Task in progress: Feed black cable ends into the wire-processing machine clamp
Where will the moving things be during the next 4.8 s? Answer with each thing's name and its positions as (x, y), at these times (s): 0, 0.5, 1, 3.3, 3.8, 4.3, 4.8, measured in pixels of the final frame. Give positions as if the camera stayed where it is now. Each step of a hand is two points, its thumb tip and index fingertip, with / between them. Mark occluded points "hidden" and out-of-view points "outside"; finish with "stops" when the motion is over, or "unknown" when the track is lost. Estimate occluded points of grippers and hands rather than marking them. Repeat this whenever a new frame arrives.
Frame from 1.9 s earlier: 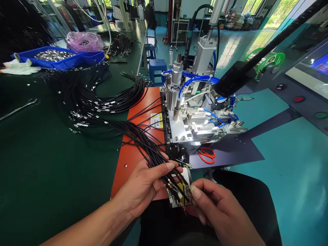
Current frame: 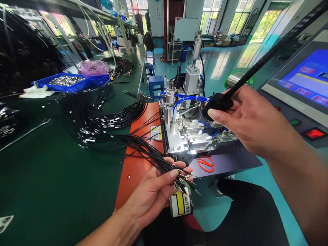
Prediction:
black gooseneck lamp: (219, 106) (227, 114) stops
left hand: (178, 172)/(175, 164) (185, 171)/(184, 172) (186, 171)/(184, 173) unknown
right hand: (210, 109)/(214, 100) (223, 114)/(218, 105) (190, 200)/(193, 219) unknown

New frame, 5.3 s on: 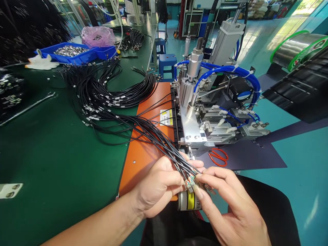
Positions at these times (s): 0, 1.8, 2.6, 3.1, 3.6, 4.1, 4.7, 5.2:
left hand: (195, 182)/(192, 162) (189, 172)/(194, 160) (195, 172)/(193, 162) unknown
right hand: (201, 191)/(196, 181) (195, 183)/(198, 179) (198, 193)/(197, 179) (202, 193)/(198, 191) (202, 187)/(199, 191) (201, 181)/(199, 188) (202, 188)/(203, 196) (192, 191)/(192, 161)

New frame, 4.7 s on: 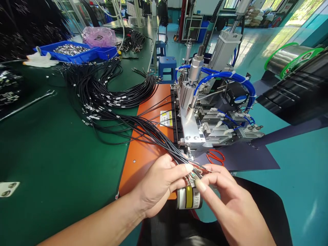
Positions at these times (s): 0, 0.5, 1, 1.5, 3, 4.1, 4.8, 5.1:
bundle of black cables: (152, 131) (159, 133) (150, 120) (146, 127) (146, 131) (144, 130) stops
left hand: (197, 165)/(197, 161) (190, 177)/(196, 163) (175, 155)/(191, 158) (168, 169)/(176, 175) (172, 168)/(179, 178) (172, 168)/(180, 175) (171, 168)/(180, 173) (175, 170)/(179, 170)
right hand: (200, 186)/(202, 195) (191, 190)/(191, 160) (195, 187)/(192, 162) (222, 171)/(203, 169) (197, 184)/(194, 177) (197, 178)/(196, 182) (200, 173)/(196, 185) (198, 176)/(198, 193)

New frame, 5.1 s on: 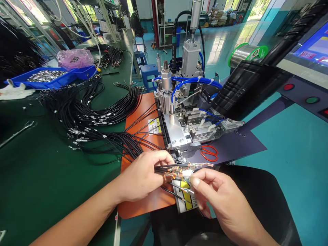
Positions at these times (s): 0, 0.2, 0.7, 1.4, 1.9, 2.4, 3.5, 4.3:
left hand: (168, 176)/(172, 175) (170, 176)/(173, 175) (170, 177)/(171, 179) (173, 175)/(166, 184) (177, 174)/(167, 179) (174, 174)/(167, 182) (174, 173)/(170, 176) (173, 178)/(171, 176)
right hand: (190, 176)/(193, 193) (190, 177)/(192, 192) (190, 169)/(194, 183) (188, 172)/(186, 167) (187, 167)/(185, 178) (187, 168)/(186, 178) (185, 168)/(184, 178) (184, 167)/(187, 182)

